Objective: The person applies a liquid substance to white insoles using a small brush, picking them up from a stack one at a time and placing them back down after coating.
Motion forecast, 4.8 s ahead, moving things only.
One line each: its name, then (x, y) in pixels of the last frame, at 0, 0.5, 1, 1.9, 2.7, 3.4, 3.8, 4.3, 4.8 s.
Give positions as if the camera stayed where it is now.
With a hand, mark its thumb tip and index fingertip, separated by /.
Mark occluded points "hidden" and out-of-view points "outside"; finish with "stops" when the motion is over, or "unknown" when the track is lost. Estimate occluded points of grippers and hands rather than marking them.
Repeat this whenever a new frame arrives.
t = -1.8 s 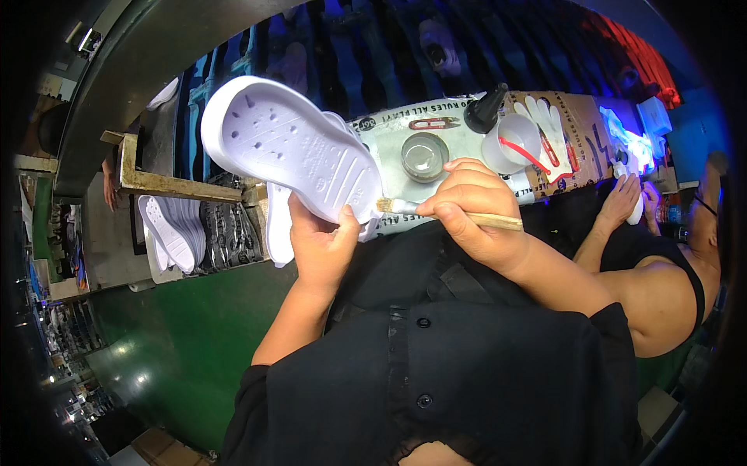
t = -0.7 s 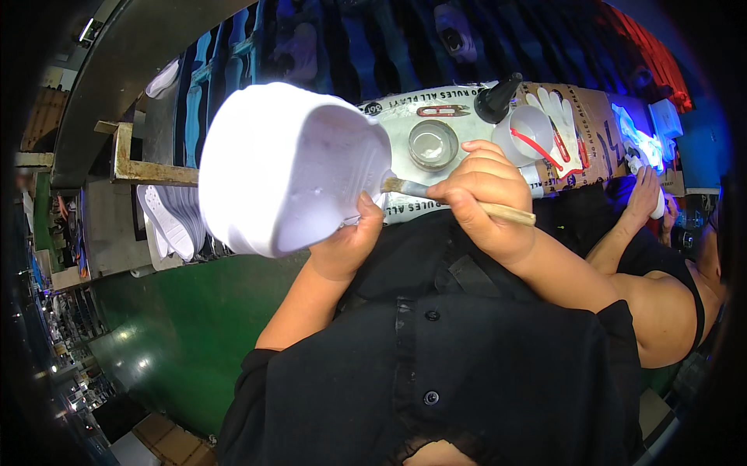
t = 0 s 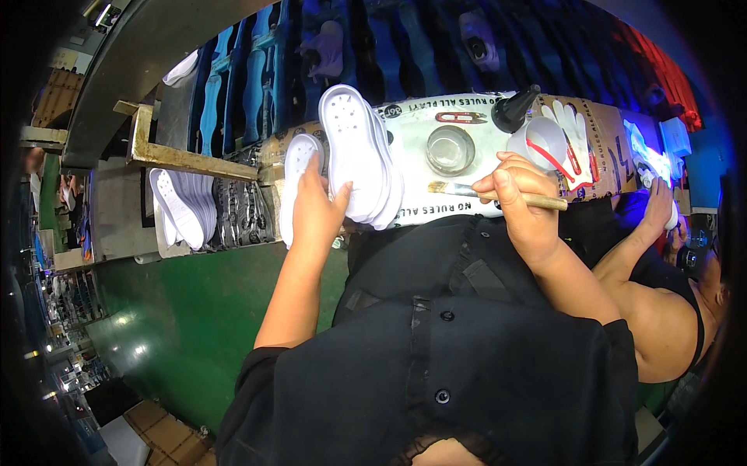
wooden-handled brush: (497, 195) (494, 194) (469, 217) (469, 212) (493, 190) (486, 191) (477, 185) (497, 191) (510, 191)
white shoe sole: (299, 181) (305, 190) (295, 152) (293, 153) (347, 148) (364, 154) (364, 154) (364, 154) (384, 151)
stack of white shoe soles: (184, 206) (184, 206) (184, 206) (184, 206) (184, 206) (198, 195) (256, 244) (273, 185) (273, 187)
left hand: (344, 188)/(321, 164) (288, 213)/(289, 214) (350, 201)/(315, 171) (372, 196)/(349, 167) (349, 184)/(326, 157) (210, 230)/(204, 226) (267, 288)/(251, 268) (276, 232)/(247, 223) (383, 164)/(369, 147)
right hand: (494, 174)/(485, 191) (491, 172)/(481, 188) (454, 213)/(448, 215) (459, 204)/(454, 211) (501, 164)/(485, 186) (488, 164)/(474, 187) (477, 159)/(465, 184) (496, 166)/(481, 186) (516, 167)/(496, 186)

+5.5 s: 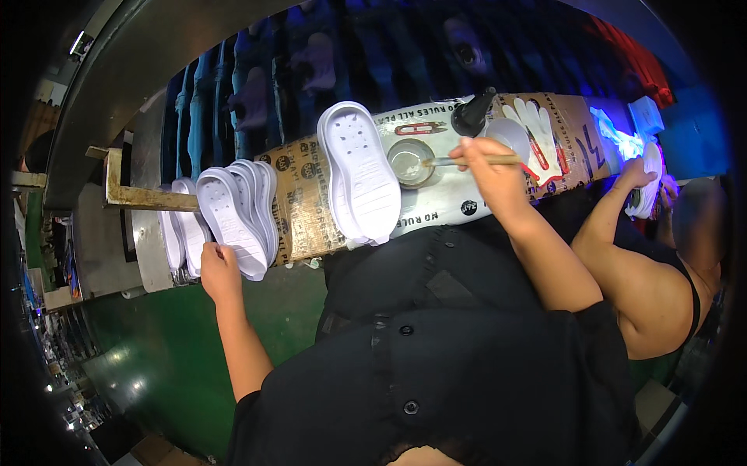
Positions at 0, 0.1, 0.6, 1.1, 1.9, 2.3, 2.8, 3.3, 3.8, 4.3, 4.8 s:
wooden-handled brush: (465, 161) (451, 160) (463, 158) (428, 221) (432, 222) (439, 219) (459, 205) (454, 206) (453, 203) (420, 221) (425, 221)
white shoe sole: (231, 224) (232, 222) (244, 215) (269, 157) (255, 180) (248, 177) (253, 160) (291, 156) stops
white shoe sole: hidden hidden hidden hidden hidden hidden hidden (236, 223) (249, 218) (262, 191) (272, 219)
left hand: (224, 248)/(218, 249) (222, 249)/(215, 250) (259, 252)/(256, 227) (328, 215)/(300, 188) (332, 226)/(302, 194) (329, 223)/(304, 193) (285, 212)/(255, 188) (236, 236)/(219, 224) (253, 247)/(255, 230) (320, 231)/(294, 203) (327, 237)/(296, 201)
right hand: (465, 142)/(456, 156) (444, 147)/(440, 156) (456, 143)/(449, 153) (414, 214)/(414, 216) (412, 216)/(414, 220) (420, 207)/(420, 218) (454, 182)/(445, 203) (449, 183)/(440, 203) (446, 180)/(437, 201) (402, 218)/(403, 220) (404, 216)/(409, 218)

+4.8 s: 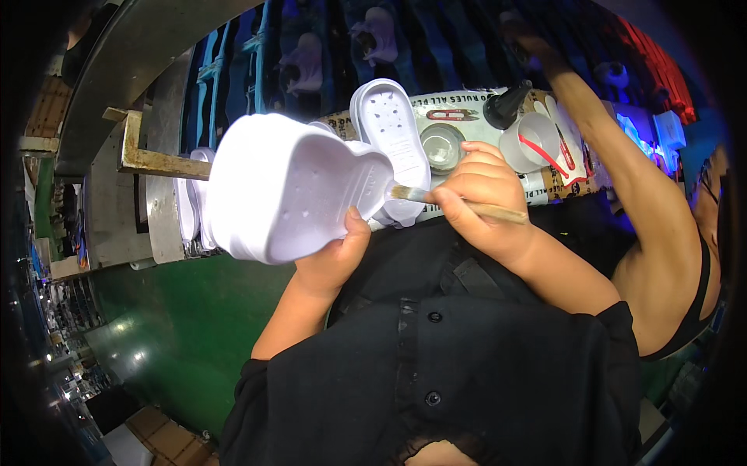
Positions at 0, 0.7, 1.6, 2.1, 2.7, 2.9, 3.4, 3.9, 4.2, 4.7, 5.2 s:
wooden-handled brush: (459, 204) (470, 200) (505, 173) (471, 150) (517, 155) (503, 184) (470, 189) (453, 203) (455, 203) (455, 206) (484, 187)
white shoe sole: (301, 189) (311, 212) (282, 133) (328, 169) stops
white shoe sole: hidden hidden hidden (268, 186) (263, 184) (293, 146) (296, 144) (298, 155) (301, 185) (314, 196) (289, 158)
left hand: (354, 214)/(324, 175) (356, 203)/(336, 167) (300, 185)/(274, 162) (270, 216)/(245, 196) (287, 214)/(282, 194) (339, 197)/(320, 175) (351, 202)/(331, 172) (358, 209)/(338, 176) (365, 204)/(338, 163) (361, 207)/(333, 169) (291, 194)/(275, 175)
right hand: (437, 196)/(442, 199) (450, 187)/(448, 195) (489, 159)/(485, 170) (455, 142)/(460, 144) (516, 135)/(495, 146) (505, 160)/(484, 174) (450, 185)/(445, 189) (437, 198)/(442, 200) (435, 194)/(441, 200) (430, 197)/(437, 202) (471, 167)/(465, 183)

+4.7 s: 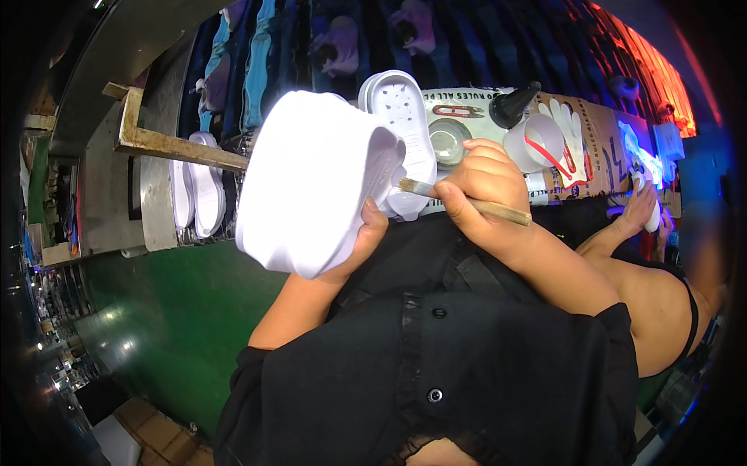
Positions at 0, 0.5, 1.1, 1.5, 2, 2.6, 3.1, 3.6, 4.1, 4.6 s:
wooden-handled brush: (465, 200) (492, 182) (484, 181) (491, 179) (466, 207) (476, 202) (468, 207) (493, 194) (513, 169) (483, 144)
white shoe sole: (319, 184) (290, 147) (302, 148) stops
white shoe sole: hidden hidden (275, 177) (230, 177) (305, 121) (286, 128) (275, 128) (269, 125) (279, 161) (286, 146)
left hand: (367, 198)/(341, 157) (292, 183)/(276, 163) (270, 208)/(260, 198) (254, 223)/(244, 208) (345, 193)/(317, 160) (356, 198)/(305, 157) (352, 196)/(304, 158) (338, 187)/(288, 151) (273, 188)/(270, 175) (319, 175)/(315, 150)
right hand: (440, 190)/(446, 196) (482, 162)/(474, 178) (477, 158)/(469, 176) (483, 156)/(472, 175) (439, 198)/(439, 199) (447, 196)/(449, 198) (446, 195)/(444, 200) (490, 173)/(476, 187) (504, 170)/(501, 159) (486, 166)/(481, 132)

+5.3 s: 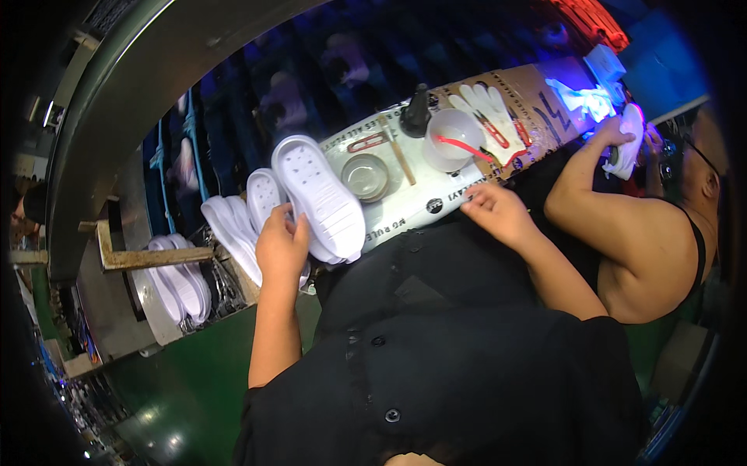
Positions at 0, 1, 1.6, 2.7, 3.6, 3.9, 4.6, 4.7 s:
red toothbrush: (465, 147) (485, 140) (504, 133) (414, 208) (578, 201) (582, 200) (509, 185) (512, 174)
white shoe sole: (319, 198) (311, 209) (297, 267) (315, 242) (570, 15) hidden hidden hidden
left hand: (303, 220)/(291, 211) (286, 230)/(286, 221) (250, 256)/(304, 247) (271, 238)/(332, 223) outside unknown
right hand: (466, 208)/(466, 189) (483, 133)/(477, 136) (500, 130)/(492, 127) (415, 215)/(413, 209) (565, 200)/(560, 193) (571, 199)/(563, 195) (511, 179)/(501, 177) (517, 172)/(505, 168)

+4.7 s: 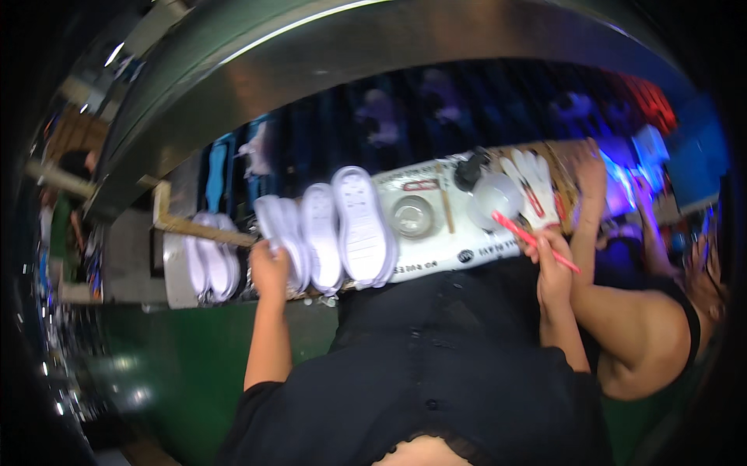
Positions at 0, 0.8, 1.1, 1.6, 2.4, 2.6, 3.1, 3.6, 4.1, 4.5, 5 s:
red toothbrush: (536, 241) (518, 206) (531, 203) (394, 285) (442, 252) (417, 286) (537, 233) (576, 268) (553, 247) (513, 202) (526, 209)
white shoe sole: (362, 224) (362, 224) (362, 224) (362, 224) (362, 224) (362, 224) (362, 224) (362, 224) (362, 224) (349, 232) (331, 295)
white shoe sole: (278, 240) (288, 279) (332, 310) (356, 275) (353, 259) (340, 242) (354, 250) hidden hidden hidden hidden
left hand: (278, 251)/(266, 242) (268, 284)/(273, 276) (299, 312)/(323, 298) (357, 230)/(389, 236) (308, 244)/(363, 243) (301, 242)/(353, 228) (321, 181)/(369, 165) unknown
right hand: (542, 239)/(532, 234) (516, 200)/(512, 199) (530, 201)/(524, 195) (385, 295)/(370, 290) (438, 259)/(440, 254) (414, 293)/(412, 284) (538, 234)/(530, 226) (577, 266)/(572, 260) (559, 243)/(551, 237) (511, 200)/(507, 197) (525, 206)/(520, 202)

